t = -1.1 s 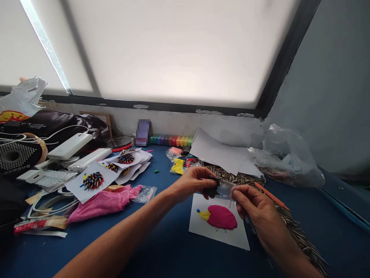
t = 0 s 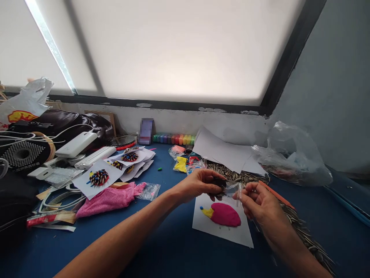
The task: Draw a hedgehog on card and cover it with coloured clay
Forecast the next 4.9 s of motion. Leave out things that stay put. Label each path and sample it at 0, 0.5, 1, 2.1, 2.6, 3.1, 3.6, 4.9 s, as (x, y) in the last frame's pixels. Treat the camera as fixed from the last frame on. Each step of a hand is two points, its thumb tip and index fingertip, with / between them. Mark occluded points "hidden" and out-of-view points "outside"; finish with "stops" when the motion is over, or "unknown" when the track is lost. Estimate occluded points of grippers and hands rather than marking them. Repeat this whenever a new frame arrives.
small clear bag of black clay: (227, 188) (223, 188) (224, 191) (225, 196) (224, 192) (225, 194) (226, 194) (193, 162)
left hand: (228, 191)/(228, 182) (226, 179)/(221, 180) (230, 183)/(223, 186) (235, 186)/(225, 195) (232, 186)/(224, 184) (233, 186)/(225, 193) (237, 205)/(231, 196) (195, 173)/(201, 167)
right hand: (233, 189)/(240, 194) (231, 192)/(231, 194) (231, 193)/(229, 193) (230, 191)/(223, 191) (229, 192)/(224, 190) (230, 191)/(224, 192) (231, 194)/(226, 192) (242, 186)/(238, 186)

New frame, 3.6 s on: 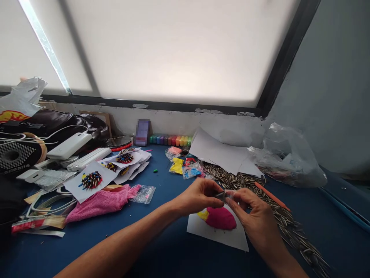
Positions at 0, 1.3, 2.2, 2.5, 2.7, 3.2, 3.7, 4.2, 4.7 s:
small clear bag of black clay: (221, 197) (188, 163) (186, 174) (186, 174) (186, 174) (186, 174) (186, 174) (186, 174) hidden
tiny black clay ball: hidden (235, 188) (230, 196) (232, 194) (232, 192) (226, 192) (226, 194) (224, 194) (217, 205)
left hand: (231, 208)/(226, 198) (191, 175)/(197, 169) (231, 195)/(224, 196) (227, 182)/(220, 197) (230, 191)/(224, 198) (229, 184)/(226, 200) (227, 176)/(242, 207) (225, 175)/(241, 202) (202, 189)/(207, 191)
right hand: (226, 197)/(222, 194) (237, 189)/(233, 188) (234, 191)/(230, 189) (234, 188)/(231, 201) (234, 187)/(231, 202) (227, 191)/(227, 189) (224, 195)/(226, 185) (226, 195)/(230, 190) (220, 204)/(217, 209)

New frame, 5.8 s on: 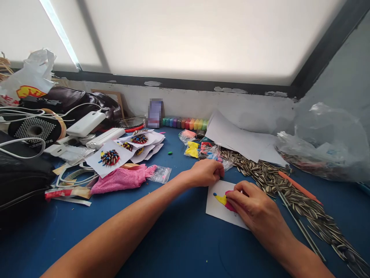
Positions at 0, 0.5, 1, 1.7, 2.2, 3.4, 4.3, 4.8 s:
left hand: (213, 176)/(222, 177) (215, 175)/(222, 177) (215, 175)/(222, 177) (215, 176)/(222, 177) (215, 176)/(222, 178) (211, 164)/(214, 165) (211, 163)/(215, 161) (205, 155)/(212, 149)
right hand: (230, 197)/(227, 199) (231, 198)/(227, 203) (235, 201)/(225, 204) (236, 202)/(223, 203) (238, 201)/(224, 200) (243, 204)/(232, 195) (267, 194)/(258, 191) (264, 197)/(260, 202)

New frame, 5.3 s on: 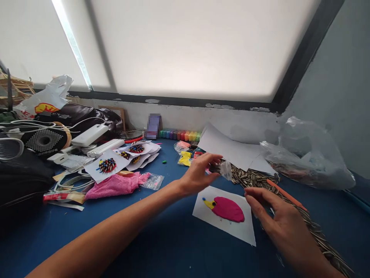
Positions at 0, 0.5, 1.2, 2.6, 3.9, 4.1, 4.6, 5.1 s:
small clear bag of black clay: (220, 168) (245, 192) (219, 178) (244, 196) (238, 189) (240, 191) (240, 198) (239, 199)
left hand: (217, 173)/(222, 157) (246, 186)/(244, 184) (215, 174)/(219, 170) (239, 190)/(241, 184) (236, 188)/(232, 183) (236, 195)/(236, 185) (247, 190)/(235, 195) (251, 191)/(238, 195)
right hand: (246, 194)/(244, 194) (251, 191)/(248, 199) (250, 198)/(241, 197) (250, 192)/(247, 204) (248, 196)/(247, 195) (247, 196)/(240, 193) (243, 200)/(238, 199) (244, 201)/(239, 201)

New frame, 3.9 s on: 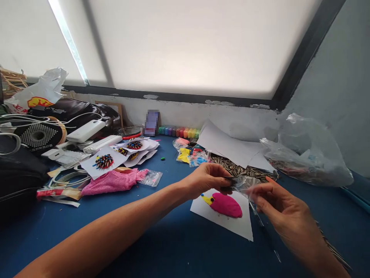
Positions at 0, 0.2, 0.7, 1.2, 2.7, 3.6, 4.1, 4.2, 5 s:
small clear bag of black clay: (238, 185) (241, 187) (241, 194) (241, 196) (195, 161) (197, 165) stops
tiny black clay strip: hidden hidden hidden hidden (257, 186) (249, 195) (246, 194) (248, 197) (252, 197)
left hand: (236, 185)/(232, 180) (236, 192)/(236, 182) (247, 187)/(235, 192) (251, 188)/(238, 192) (198, 164)/(200, 162) (256, 189)/(260, 211) (254, 183)/(261, 209) (255, 188)/(264, 214) (256, 208)/(259, 206)
right hand: (248, 193)/(247, 192) (247, 193)/(240, 190) (243, 197)/(238, 196) (244, 198)/(239, 198) (263, 185)/(257, 183) (246, 195)/(251, 209) (244, 194)/(249, 188) (243, 195)/(247, 189) (250, 194)/(247, 186)

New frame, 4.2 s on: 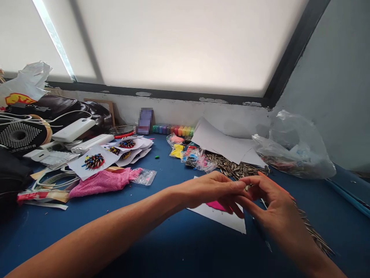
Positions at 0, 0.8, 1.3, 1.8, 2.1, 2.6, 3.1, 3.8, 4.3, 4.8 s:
tiny black clay strip: (240, 191) (244, 190) (241, 190) (240, 191) (240, 191) (239, 192) (240, 192) (245, 187) (239, 193) (233, 205)
left hand: (248, 181)/(255, 206) (248, 200)/(251, 198) (245, 191)/(246, 200) (251, 193)/(238, 197) (250, 194)/(239, 197) (244, 193)/(240, 198) (243, 194)/(239, 199) (224, 179)/(227, 179) (208, 165)/(210, 168) (207, 177)/(213, 179)
right hand: (236, 189)/(240, 184) (243, 187)/(240, 180) (244, 194)/(238, 187) (240, 194)/(234, 189) (239, 194)/(233, 189) (241, 194)/(236, 191) (241, 195)/(236, 194) (246, 189)/(243, 186) (238, 191)/(236, 194) (231, 204)/(232, 213)

